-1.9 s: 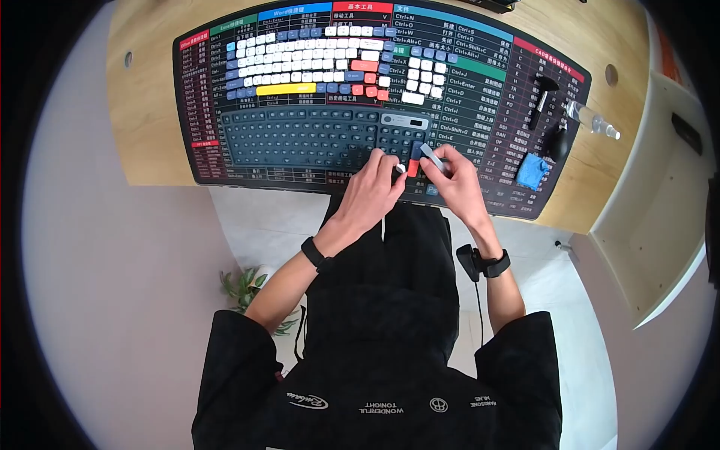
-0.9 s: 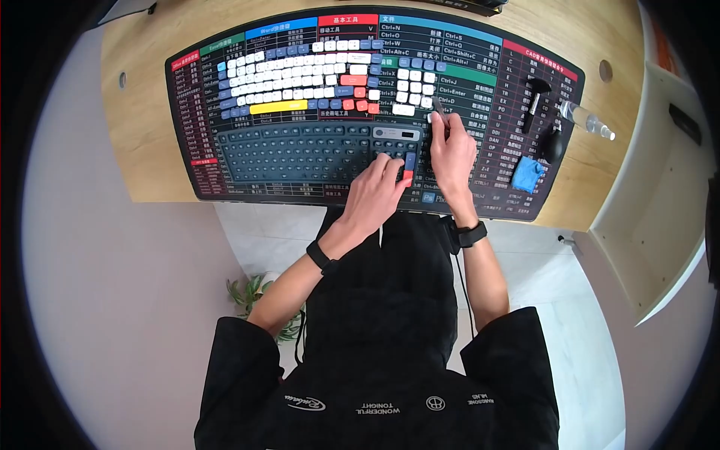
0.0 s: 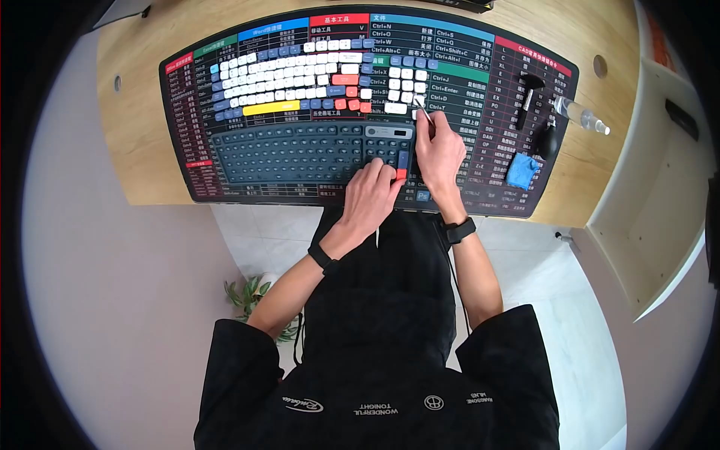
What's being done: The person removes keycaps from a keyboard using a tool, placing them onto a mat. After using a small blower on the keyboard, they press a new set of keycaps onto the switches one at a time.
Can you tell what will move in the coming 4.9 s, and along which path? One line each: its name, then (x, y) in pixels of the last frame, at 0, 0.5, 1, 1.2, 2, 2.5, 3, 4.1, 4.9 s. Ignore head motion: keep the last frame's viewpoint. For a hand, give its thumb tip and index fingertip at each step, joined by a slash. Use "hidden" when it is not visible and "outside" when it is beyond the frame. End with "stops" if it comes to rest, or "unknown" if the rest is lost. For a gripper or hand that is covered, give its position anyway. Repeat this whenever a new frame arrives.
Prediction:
long blue keycap: (403, 160) (403, 160) (403, 160) (403, 160) (403, 160) (405, 159) hidden (449, 105) (433, 83)
gray keycap puller: (428, 117) (421, 145) (415, 172) (413, 173) (412, 156) (408, 149) (410, 158) (477, 117) (459, 141)
right hand: (421, 114)/(428, 126) (425, 154)/(432, 168) (420, 182)/(427, 184) (421, 184)/(424, 183) (418, 160)/(432, 168) (409, 147)/(428, 155) (401, 177)/(414, 164) (465, 106)/(469, 121) (445, 81)/(447, 92)

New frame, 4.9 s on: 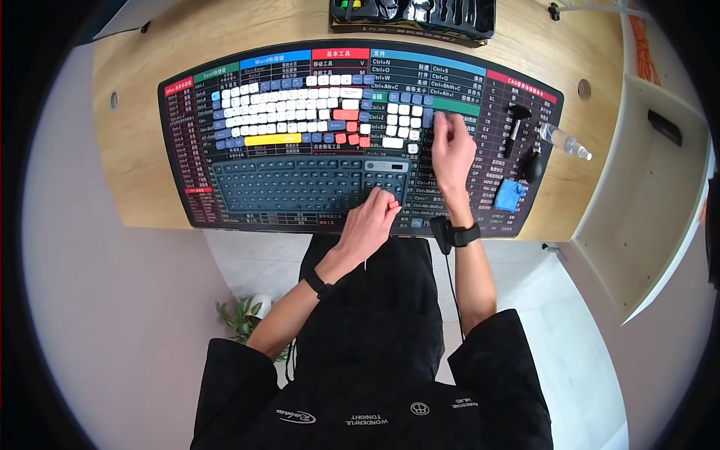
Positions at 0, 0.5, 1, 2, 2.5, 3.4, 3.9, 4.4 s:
long orange keycap: (394, 205) (423, 176) (432, 138) stops
gray keycap puller: (451, 173) (440, 189) (443, 148) (433, 162) (433, 161) (454, 203) (456, 189) (465, 181)
left hand: (397, 208)/(390, 204) (420, 175)/(424, 171) (382, 204)/(386, 206) (369, 206)/(372, 205) (367, 205)/(370, 205) (270, 205)/(270, 205) (220, 197)/(222, 198) (233, 202)/(232, 207)
right hand: (439, 116)/(441, 126) (428, 182)/(428, 192) (434, 142)/(437, 160) (419, 154)/(411, 163) (421, 150)/(407, 157) (454, 205)/(444, 212) (453, 190)/(448, 204) (460, 184)/(461, 192)

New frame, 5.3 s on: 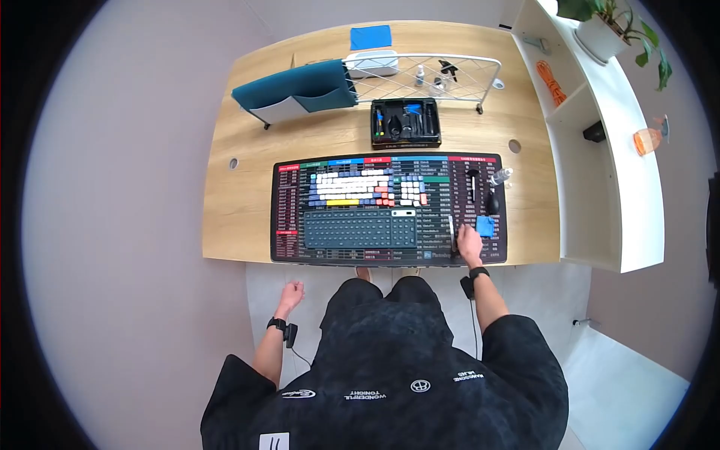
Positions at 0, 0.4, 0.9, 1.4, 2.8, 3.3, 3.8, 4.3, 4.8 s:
black rubber air blower: (493, 204) (493, 204) (493, 204) (493, 204) (357, 255) (321, 248) (324, 242) (331, 242) (331, 237)
left hand: (302, 281)/(302, 285) (298, 270)/(298, 280) (303, 243)/(303, 253) (299, 261)/(298, 272) (340, 253)/(346, 260) (300, 230)/(301, 240) (304, 226)/(310, 233) (312, 224)/(318, 233) (302, 237)/(307, 221)
right hand: (461, 224)/(463, 231) (440, 265)/(440, 274) (418, 277)/(415, 287) (463, 231)/(461, 238) (347, 253)/(357, 257) (306, 229)/(297, 243) (306, 225)/(302, 234) (315, 224)/(309, 235) (320, 222)/(316, 238)

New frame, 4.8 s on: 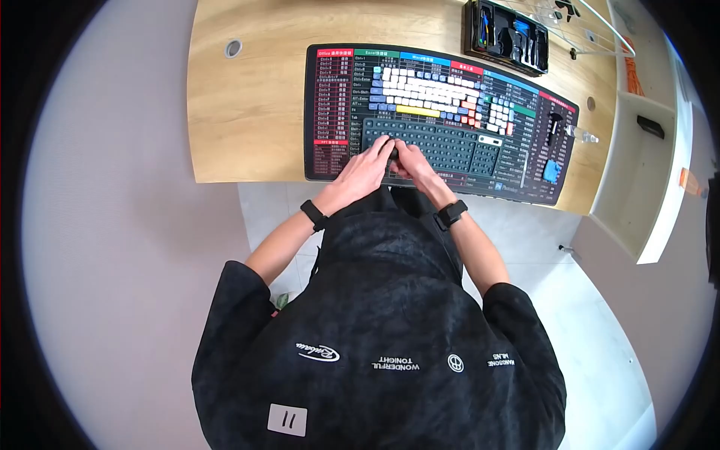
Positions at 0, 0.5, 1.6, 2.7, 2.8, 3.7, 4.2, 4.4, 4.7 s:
black rubber air blower: (391, 150) (389, 146) (408, 145) (444, 147) (451, 147) (467, 152) (374, 159) (370, 158) (379, 159)
left hand: (381, 164)/(391, 142) (385, 158)/(392, 134) (406, 151)/(413, 139) (459, 157)/(462, 141) (463, 157)/(466, 144) (460, 163)/(464, 148) (373, 164)/(371, 148) (368, 163)/(367, 147) (379, 164)/(378, 149)
right hand: (397, 138)/(390, 159) (395, 160)/(396, 135) (423, 155)/(421, 142) (466, 160)/(464, 144) (473, 160)/(471, 143) (473, 160)/(469, 146) (385, 163)/(377, 149) (382, 163)/(374, 148) (396, 168)/(385, 146)

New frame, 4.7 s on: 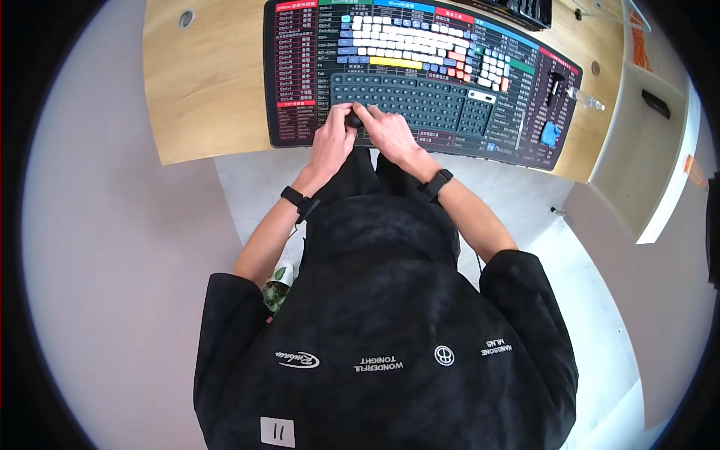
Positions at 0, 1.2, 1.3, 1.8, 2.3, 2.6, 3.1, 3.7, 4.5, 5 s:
black rubber air blower: (353, 118) (463, 129) (468, 128) (421, 128) (342, 128) (365, 125) (416, 131) (462, 137) (340, 140) (371, 136)
left hand: (350, 125)/(347, 108) (455, 133)/(463, 117) (460, 131)/(469, 115) (410, 132)/(419, 116) (335, 132)/(337, 118) (357, 132)/(361, 114) (408, 136)/(415, 120) (450, 138)/(460, 124) (334, 144)/(338, 129) (362, 142)/(369, 125)
right hand: (371, 128)/(356, 104) (467, 137)/(465, 116) (471, 137)/(471, 115) (430, 137)/(424, 113) (354, 134)/(343, 115) (377, 135)/(367, 109) (425, 140)/(420, 115) (465, 145)/(463, 123) (354, 143)/(341, 123) (383, 147)/(373, 121)

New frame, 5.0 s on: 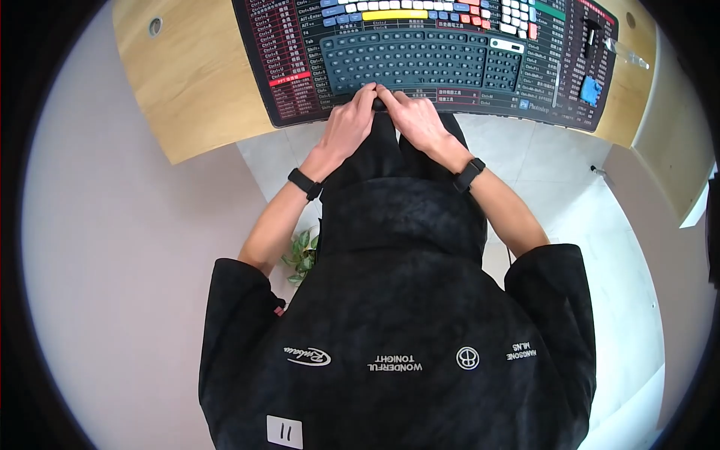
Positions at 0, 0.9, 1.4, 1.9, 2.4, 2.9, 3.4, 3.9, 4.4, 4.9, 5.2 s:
black rubber air blower: (378, 102) (463, 103) (494, 97) (512, 86) (520, 92) (511, 103) (526, 99) (513, 90) (452, 86) (407, 84) (437, 87)
left hand: (368, 110)/(373, 90) (452, 108)/(462, 88) (482, 102)/(495, 85) (500, 87)/(515, 74) (506, 94)/(519, 80) (499, 104)/(512, 87) (517, 101)/(529, 89) (507, 93)/(508, 62) (460, 94)/(455, 80) (415, 92)/(416, 79) (452, 96)/(439, 82)
right hand: (395, 112)/(378, 85) (472, 114)/(469, 86) (501, 110)/(502, 82) (517, 98)/(521, 69) (524, 101)/(527, 77) (513, 111)/(513, 88) (530, 110)/(531, 88) (521, 107)/(527, 81) (477, 123)/(468, 88) (519, 116)/(516, 107) (547, 106)/(545, 103)

